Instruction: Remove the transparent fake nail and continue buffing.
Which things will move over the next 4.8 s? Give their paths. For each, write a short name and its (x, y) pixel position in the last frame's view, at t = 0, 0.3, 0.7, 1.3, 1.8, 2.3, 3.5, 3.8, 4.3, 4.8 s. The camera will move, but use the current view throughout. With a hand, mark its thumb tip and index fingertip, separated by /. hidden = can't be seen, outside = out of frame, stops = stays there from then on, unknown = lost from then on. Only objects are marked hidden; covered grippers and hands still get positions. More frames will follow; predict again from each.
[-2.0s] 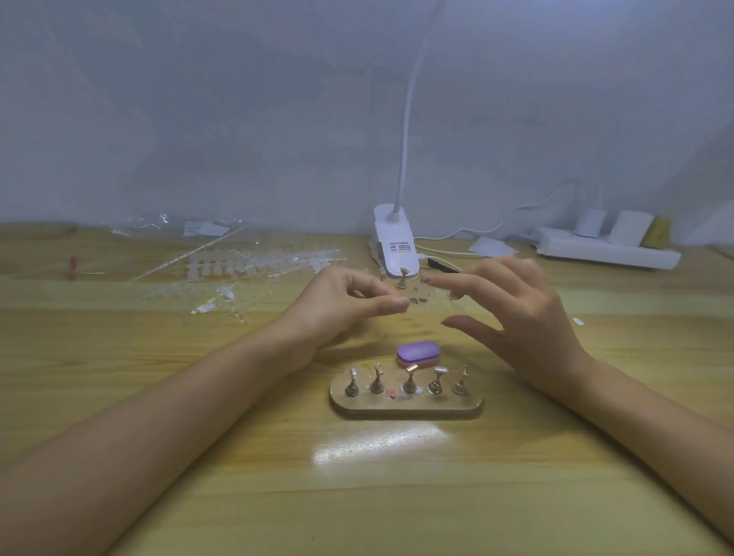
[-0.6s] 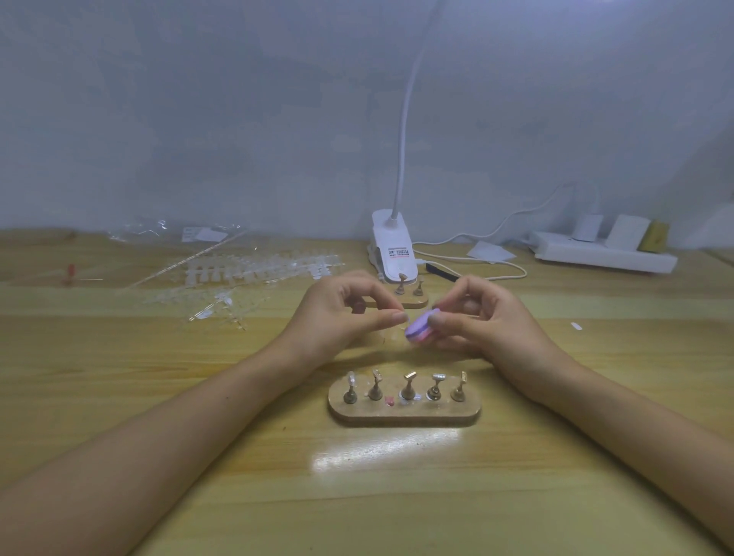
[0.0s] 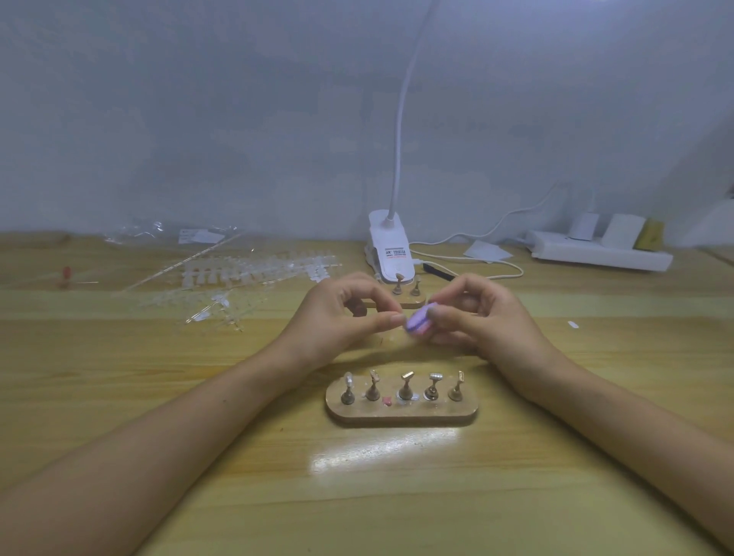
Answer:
purple and pink nail buffer: (420, 320) (423, 318) (424, 315) (415, 333) (421, 326) (421, 322) (418, 327) (414, 333) (418, 326) (410, 342)
right hand: (428, 311)/(435, 306) (429, 310)/(440, 304) (431, 311)/(440, 305) (423, 322)/(432, 317) (427, 319)/(436, 311) (426, 318)/(435, 312) (426, 316)/(439, 310) (421, 324)/(433, 317) (424, 323)/(434, 315) (418, 331)/(431, 324)

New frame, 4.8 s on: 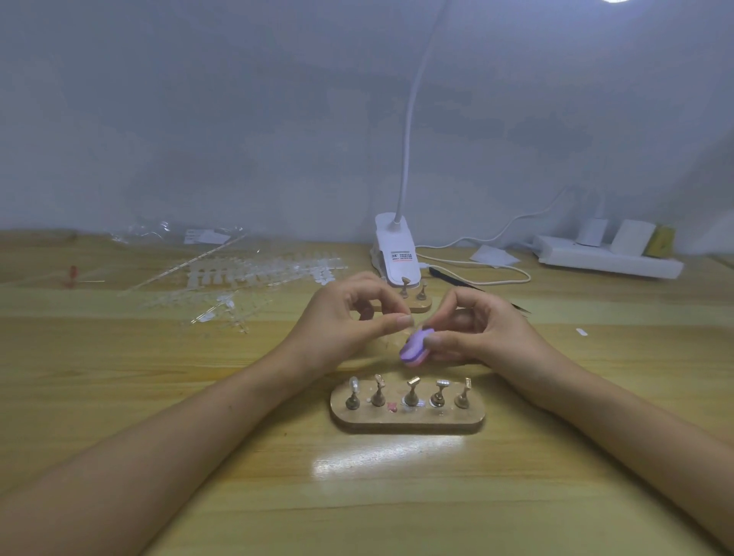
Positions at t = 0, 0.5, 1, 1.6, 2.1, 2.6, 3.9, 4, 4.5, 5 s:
purple and pink nail buffer: (416, 347) (416, 348) (426, 326) (413, 349) (421, 336) (419, 336) (417, 348) (425, 327) (422, 331) (427, 324)
right hand: (425, 336)/(438, 329) (425, 337)/(435, 328) (434, 323)/(444, 316) (423, 337)/(434, 329) (429, 327)/(438, 320) (426, 329)/(438, 324) (425, 337)/(434, 330) (431, 324)/(442, 319) (431, 325)/(440, 320) (434, 320)/(441, 315)

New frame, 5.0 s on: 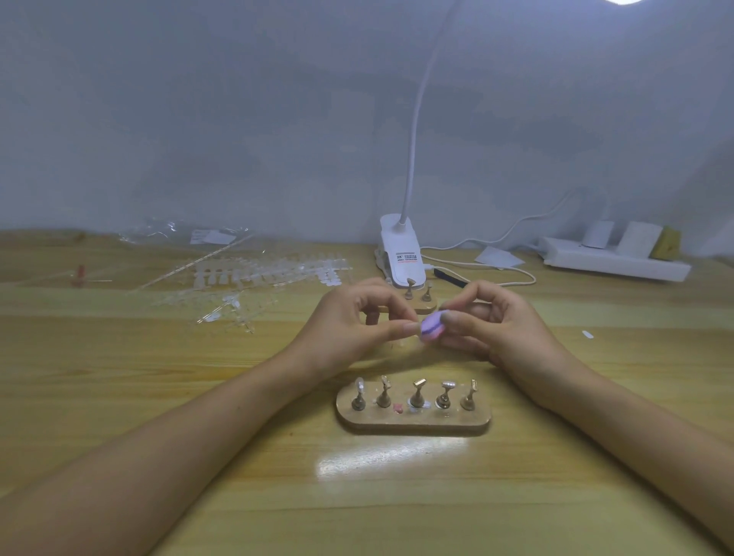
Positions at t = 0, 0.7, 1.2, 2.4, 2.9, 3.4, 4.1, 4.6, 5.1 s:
purple and pink nail buffer: (432, 326) (433, 331) (432, 330) (438, 329) (439, 327) (439, 331) (437, 330) (436, 325) (424, 348)
right hand: (440, 321)/(447, 316) (440, 318)/(447, 317) (438, 318)/(444, 317) (442, 310)/(444, 316) (443, 312)/(443, 314) (444, 310)/(443, 314) (444, 313)/(444, 312) (446, 316)/(447, 311) (434, 331)/(435, 325)

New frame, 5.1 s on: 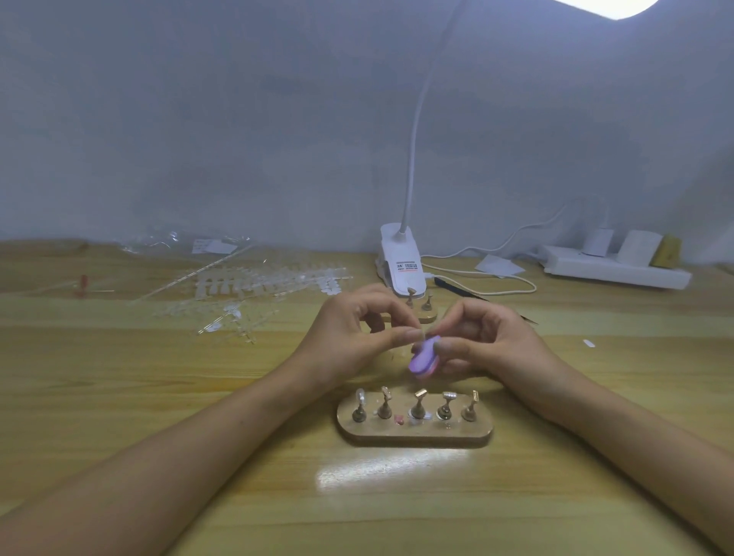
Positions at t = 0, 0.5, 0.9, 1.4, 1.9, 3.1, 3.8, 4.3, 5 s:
purple and pink nail buffer: (424, 358) (425, 356) (434, 340) (426, 358) (423, 360) (435, 337) (437, 334) (435, 338) (433, 346)
right hand: (434, 341)/(435, 335) (434, 341)/(435, 334) (444, 331)/(446, 325) (437, 342)/(440, 334) (433, 345)/(437, 339) (445, 328)/(447, 321) (445, 327)/(449, 323) (444, 331)/(446, 327) (438, 333)/(443, 331)

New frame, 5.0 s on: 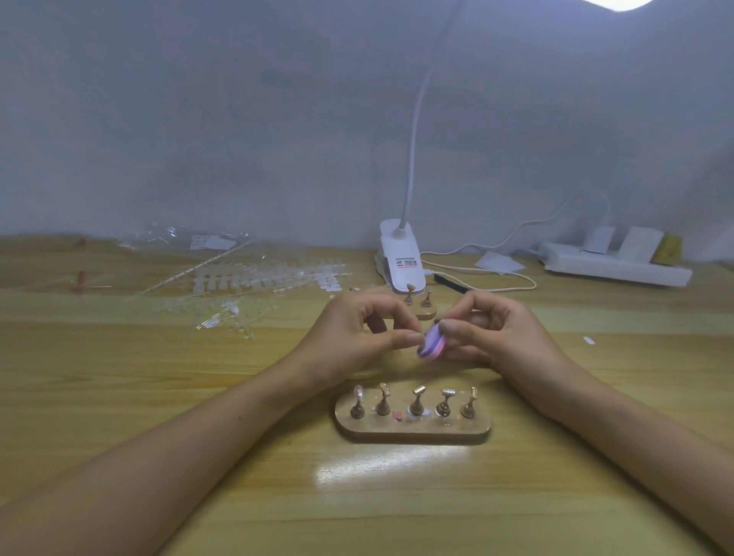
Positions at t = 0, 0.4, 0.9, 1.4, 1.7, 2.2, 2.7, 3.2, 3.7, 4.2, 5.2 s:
purple and pink nail buffer: (431, 343) (425, 362) (436, 341) (437, 333) (428, 354) (425, 356) (436, 338) (431, 345) (437, 330) (427, 350) (429, 343)

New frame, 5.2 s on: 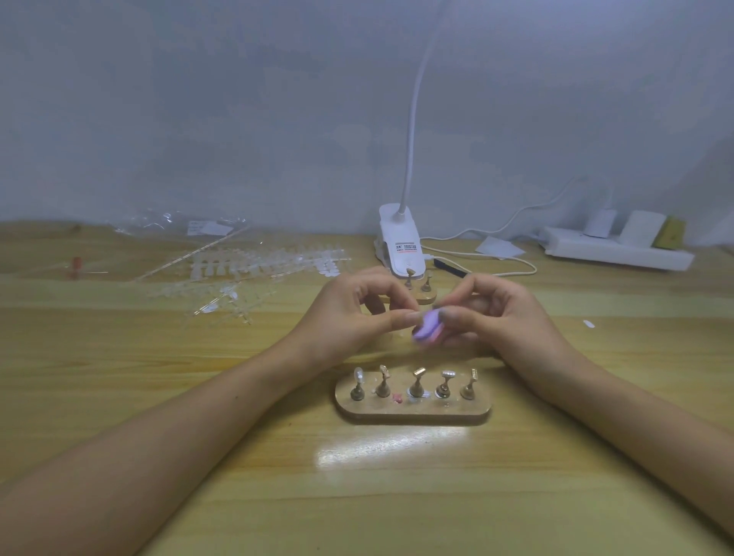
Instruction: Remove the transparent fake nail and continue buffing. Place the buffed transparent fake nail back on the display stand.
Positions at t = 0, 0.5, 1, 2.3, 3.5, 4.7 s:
purple and pink nail buffer: (429, 327) (434, 315) (429, 322) (427, 343) hidden hidden
transparent fake nail: (421, 316) (422, 316) (422, 317) (423, 322) (416, 275) (385, 360)
left hand: (421, 318)/(418, 318) (420, 318)/(417, 317) (422, 319)/(419, 318) (425, 324)/(424, 323) (428, 283)/(418, 285) (400, 390)/(396, 310)
right hand: (441, 315)/(444, 310) (442, 312)/(448, 307) (439, 312)/(448, 308) (432, 318)/(436, 323) (410, 320)/(407, 278) (385, 371)/(383, 351)

